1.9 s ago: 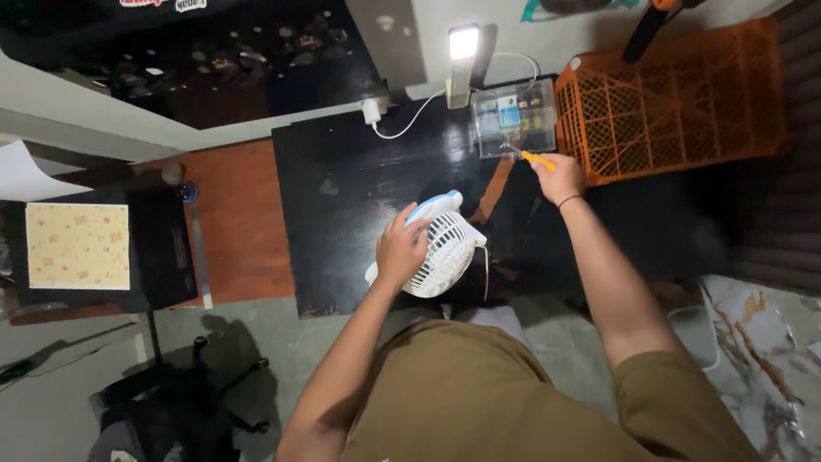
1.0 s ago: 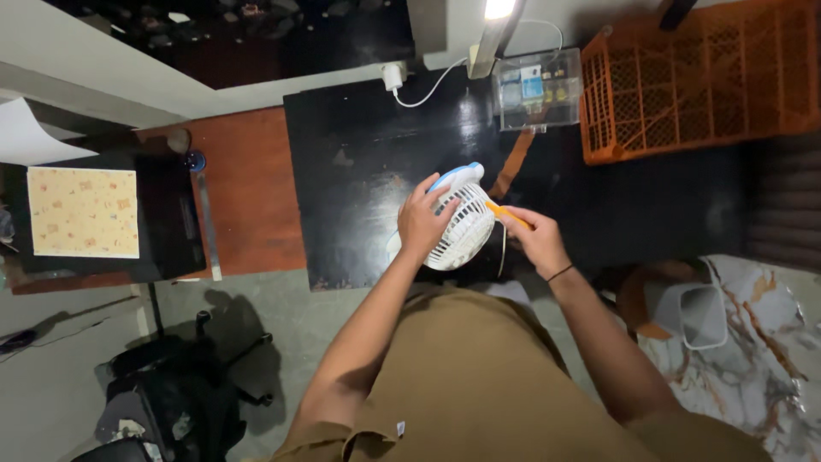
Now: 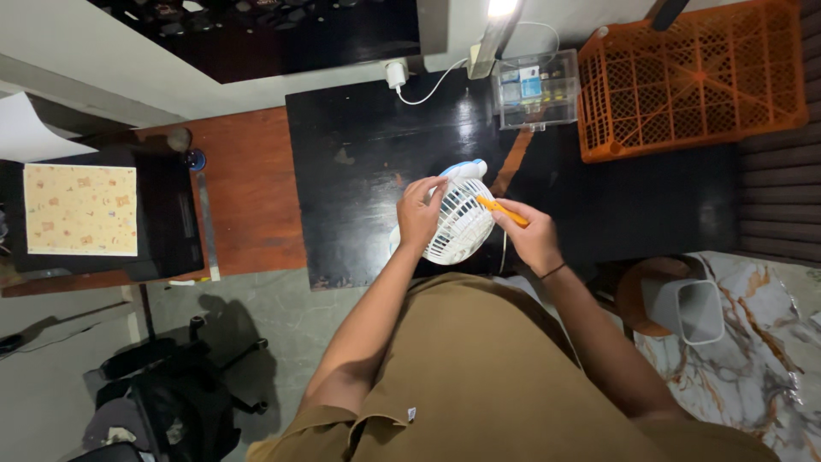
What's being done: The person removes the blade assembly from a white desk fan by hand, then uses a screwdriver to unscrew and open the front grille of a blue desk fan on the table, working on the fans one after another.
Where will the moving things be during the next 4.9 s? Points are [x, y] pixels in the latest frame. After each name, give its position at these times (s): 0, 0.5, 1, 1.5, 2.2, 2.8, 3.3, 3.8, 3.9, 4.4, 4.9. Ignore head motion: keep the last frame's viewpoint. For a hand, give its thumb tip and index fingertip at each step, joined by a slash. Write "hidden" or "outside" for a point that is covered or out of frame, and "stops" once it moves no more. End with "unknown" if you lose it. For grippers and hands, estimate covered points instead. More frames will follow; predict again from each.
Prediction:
white desk fan with blue rim: [455, 218] [454, 218] [455, 217] [454, 217] [456, 217] [455, 218] [455, 216] [454, 214] [454, 216] [445, 214] [434, 231]
orange-handled screwdriver: [493, 207] [493, 202] [490, 200] [488, 204] [490, 199] [493, 205] [493, 203] [508, 205] [510, 206] [495, 208] [464, 219]
left hand: [443, 187]/[443, 180] [440, 190]/[445, 181] [443, 196]/[449, 188] [448, 196]/[452, 190] [447, 191]/[450, 188] [444, 200]/[453, 191] [449, 195]/[453, 178] [455, 179]/[436, 157] [459, 177]/[437, 156] [441, 192]/[437, 178] [416, 221]/[410, 204]
right hand: [496, 216]/[498, 203] [493, 211]/[498, 195] [501, 211]/[498, 197] [500, 215]/[490, 206] [501, 208]/[495, 197] [501, 216]/[503, 198] [501, 215]/[503, 200] [512, 215]/[518, 201] [514, 216]/[521, 204] [496, 217]/[502, 205] [468, 226]/[472, 217]

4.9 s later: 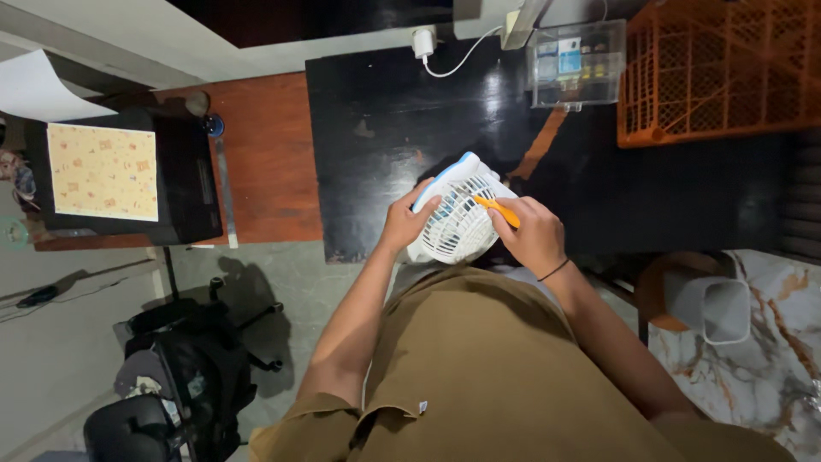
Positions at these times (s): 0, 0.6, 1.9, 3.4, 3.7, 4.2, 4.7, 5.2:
orange-handled screwdriver: [490, 204] [478, 204] [479, 191] [488, 182] stops
left hand: [438, 201]/[432, 182] [438, 199]/[432, 180] [442, 186]/[435, 170] [452, 175]/[443, 159] stops
right hand: [493, 211]/[499, 202] [479, 215]/[485, 204] [475, 200]/[490, 195] [488, 195]/[499, 178] [489, 195]/[498, 186] [489, 198]/[502, 188] stops

